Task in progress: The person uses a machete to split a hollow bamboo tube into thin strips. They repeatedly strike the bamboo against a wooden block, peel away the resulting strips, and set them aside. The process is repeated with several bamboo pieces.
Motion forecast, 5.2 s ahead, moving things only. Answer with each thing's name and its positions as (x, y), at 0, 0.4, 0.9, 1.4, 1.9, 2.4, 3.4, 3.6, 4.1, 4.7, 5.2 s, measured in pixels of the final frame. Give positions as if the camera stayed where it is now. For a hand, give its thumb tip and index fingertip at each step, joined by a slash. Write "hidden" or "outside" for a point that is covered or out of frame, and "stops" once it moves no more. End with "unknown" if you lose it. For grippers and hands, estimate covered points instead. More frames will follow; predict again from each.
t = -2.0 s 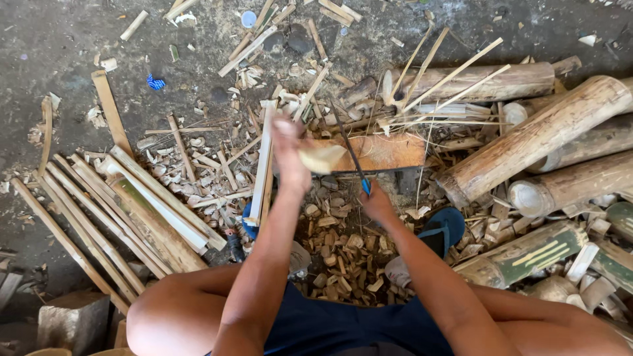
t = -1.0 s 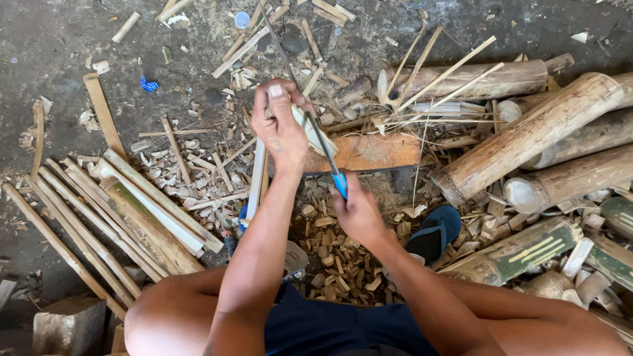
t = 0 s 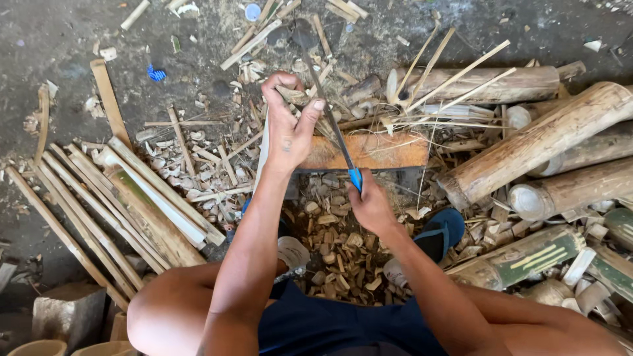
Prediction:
machete with blue handle: (334, 127) (340, 126) (335, 119) (351, 148) (252, 167) (188, 208) (325, 109) (378, 107) (427, 104) (440, 98) (414, 86)
green-streaked bamboo slat: (302, 104) (307, 98) (306, 108) (290, 116) (207, 157) (143, 223) stops
yellow bamboo slat: (271, 174) (271, 174) (271, 174) (271, 174) (271, 174) (271, 174) (249, 101) (295, 94) (397, 139) (410, 136) (407, 135)
left hand: (318, 104)/(290, 82) (311, 75)/(281, 62) (322, 93)/(297, 91) (320, 123)/(295, 105) (229, 178)/(204, 176) (181, 220)/(155, 224) (268, 144)/(265, 131) (313, 113)/(306, 91) (409, 166)/(404, 118) (419, 165)/(412, 117) (412, 161)/(409, 116)
right hand: (353, 192)/(358, 187) (354, 176)/(361, 173) (351, 184)/(354, 180) (359, 189)/(365, 187) (282, 207)/(291, 202) (231, 233)/(236, 225) (329, 180)/(333, 180) (378, 181)/(383, 168) (431, 195)/(433, 164) (448, 196)/(461, 179) (450, 193)/(461, 168)

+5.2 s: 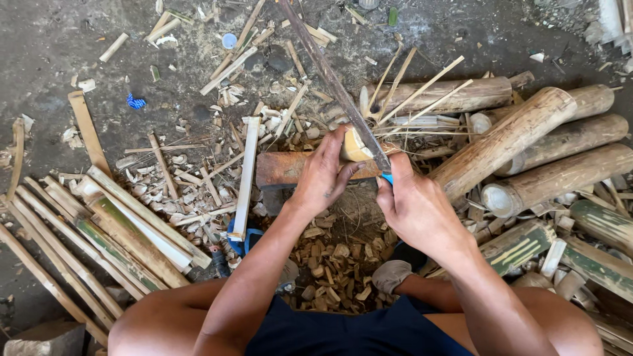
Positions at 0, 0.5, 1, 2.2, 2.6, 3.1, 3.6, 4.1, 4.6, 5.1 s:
machete with blue handle: (344, 99) (345, 91) (334, 149) (326, 171) (328, 178) (327, 180) (323, 169) (302, 139) (307, 140) (334, 173)
yellow bamboo slat: (355, 145) (350, 146) (355, 156) (294, 114) (292, 103) (290, 98) (279, 99) (293, 150) (300, 156) (291, 150)
thin forked bamboo strip: hidden hidden hidden (318, 104) (353, 105) (356, 100) (339, 105) stops
left hand: (358, 165)/(347, 125) (345, 150)/(324, 110) (314, 84)/(295, 117) (296, 103)/(287, 76) (297, 93)/(281, 61) (294, 87)/(281, 56) (287, 77)/(275, 64) (285, 127)/(275, 121) (300, 134)/(290, 130) (277, 122)/(270, 121)
right hand: (388, 188)/(393, 165) (389, 166)/(396, 154) (372, 174)/(377, 156) (328, 186)/(334, 170) (329, 187)/(335, 183) (329, 189)/(336, 185) (339, 206)/(346, 198) (336, 207)/(338, 189) (334, 201)/(338, 195) (346, 206)/(350, 201)

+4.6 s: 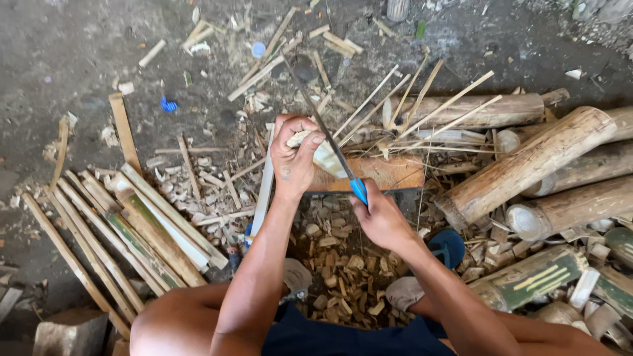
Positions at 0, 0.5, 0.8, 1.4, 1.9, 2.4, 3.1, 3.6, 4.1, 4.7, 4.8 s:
machete with blue handle: (329, 138) (354, 171) (323, 145) (348, 173) (342, 162) (321, 126) (338, 156) (379, 193) (367, 163) (346, 172) (349, 184)
yellow bamboo slat: (321, 153) (313, 150) (323, 150) (315, 149) (321, 147) (313, 128) (328, 150) (330, 234) (316, 132) (302, 152) (301, 156)
left hand: (324, 134)/(314, 129) (302, 121)/(295, 119) (301, 121)/(296, 121) (285, 119)/(280, 117) (313, 128)/(301, 107) (322, 116)/(307, 118) (323, 130)/(312, 127) (340, 178)/(341, 164) (324, 126)/(325, 114) (259, 120)/(269, 124) (255, 119)/(266, 123)
right hand: (353, 202)/(357, 196) (364, 205)/(368, 201) (341, 201)/(343, 193) (353, 203)/(359, 199) (356, 205)/(360, 204) (342, 201)/(345, 193) (350, 209)/(354, 205) (378, 208)/(384, 205) (375, 199)/(378, 197) (351, 200)/(359, 194) (351, 205)/(357, 196)

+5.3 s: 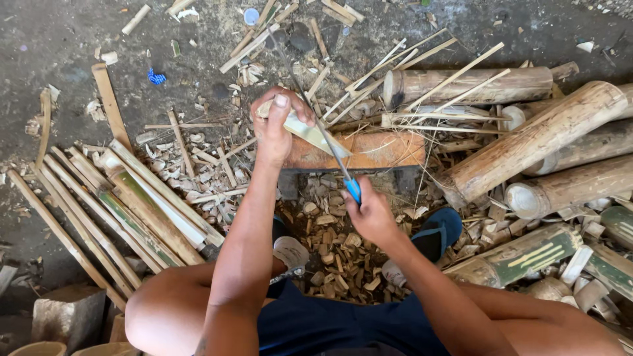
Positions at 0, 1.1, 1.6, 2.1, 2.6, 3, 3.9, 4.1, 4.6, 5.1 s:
machete with blue handle: (329, 143) (338, 129) (351, 147) (259, 154) (217, 198) (225, 185) (388, 98) (396, 99) (387, 93) (390, 88)
yellow bamboo slat: (309, 133) (310, 114) (288, 108) (223, 158) (165, 223) stops
olive bamboo slat with white inside: (264, 168) (264, 168) (264, 168) (264, 168) (264, 168) (203, 170) (339, 92) (366, 118) (373, 133) (380, 130)
left hand: (282, 101)/(296, 109) (311, 86)/(280, 78) (314, 114)/(288, 102) (232, 175)/(206, 169) (186, 212)/(166, 211) (252, 208)/(244, 199) (352, 117)/(332, 78) (375, 147)/(369, 98) (377, 161)/(377, 109) (381, 156)/(379, 107)
right hand: (349, 196)/(354, 191) (354, 182)/(358, 179) (358, 188)/(365, 187) (287, 202)/(293, 197) (254, 231)/(260, 227) (259, 223)/(269, 221) (393, 176)/(398, 144) (402, 180)/(406, 141) (401, 184)/(398, 153) (410, 185)/(415, 165)

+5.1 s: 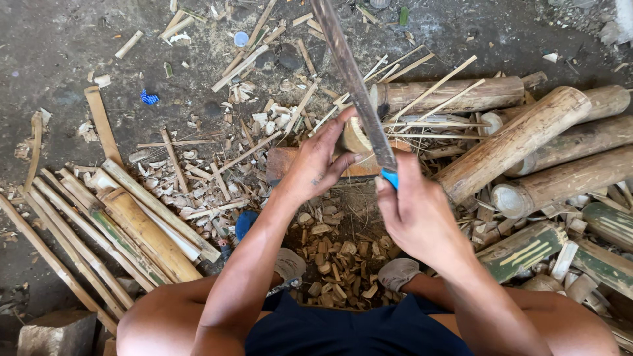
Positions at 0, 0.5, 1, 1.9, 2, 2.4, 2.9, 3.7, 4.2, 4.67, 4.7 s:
machete with blue handle: (358, 94) (345, 97) (342, 86) (326, 164) (331, 162) (333, 161) (344, 171) (340, 158) (330, 154) (310, 112) (311, 112)
olive bamboo slat with white inside: (356, 136) (359, 140) (358, 135) (353, 179) (356, 157) (303, 95) (316, 80) (309, 62) (283, 84) (305, 129) (306, 131)
long forked bamboo strip: hidden hidden hidden (354, 129) (356, 116) (334, 88) (381, 68) (365, 65) (410, 86) stops
left hand: (357, 159)/(352, 114) (355, 159)/(348, 117) (346, 143)/(326, 107) (310, 114)/(294, 136) (316, 108)/(310, 118) (303, 93)/(312, 83) (323, 72)/(307, 39) (315, 69)/(301, 28) (285, 69)/(277, 56) (306, 106)/(295, 104) (308, 108)/(298, 106)
right hand: (383, 183)/(386, 165) (385, 184)/(393, 167) (389, 170)/(395, 158) (367, 186)/(370, 177) (360, 181)/(363, 176) (331, 182)/(339, 173) (344, 175)/(350, 170) (341, 169)/(347, 168) (348, 194)/(356, 189) (347, 195)/(350, 185) (344, 193)/(347, 182)

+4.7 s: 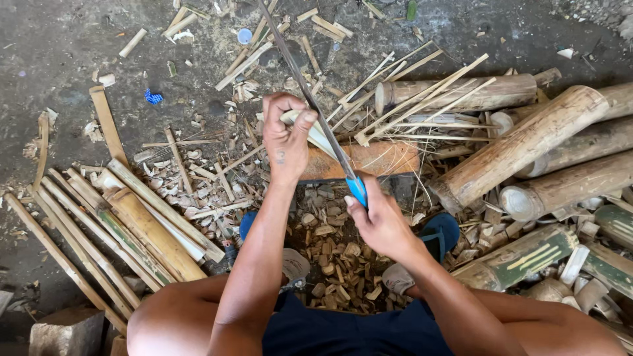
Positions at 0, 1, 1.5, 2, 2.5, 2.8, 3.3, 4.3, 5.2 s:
machete with blue handle: (318, 114) (339, 162) (317, 126) (348, 170) (308, 114) (353, 170) (354, 174) (343, 180) (354, 177)
olive bamboo slat with white inside: (314, 133) (308, 135) (297, 111) (308, 126) (301, 123) (308, 128) (280, 100) (297, 141) (309, 141)
left hand: (317, 110)/(306, 108) (289, 108)/(282, 109) (305, 108)/(296, 94) (302, 107)/(291, 101) (294, 96)/(287, 99) (286, 101)/(274, 101) (278, 101)/(254, 83) (266, 110)/(271, 109) (289, 99)/(297, 100)
right hand: (351, 197)/(354, 186) (344, 195)/(350, 188) (340, 196)/(343, 189) (354, 197)/(356, 191) (333, 188)/(333, 178) (351, 198)/(357, 195) (356, 204)/(365, 199) (342, 199)/(347, 193) (360, 206)/(366, 200)

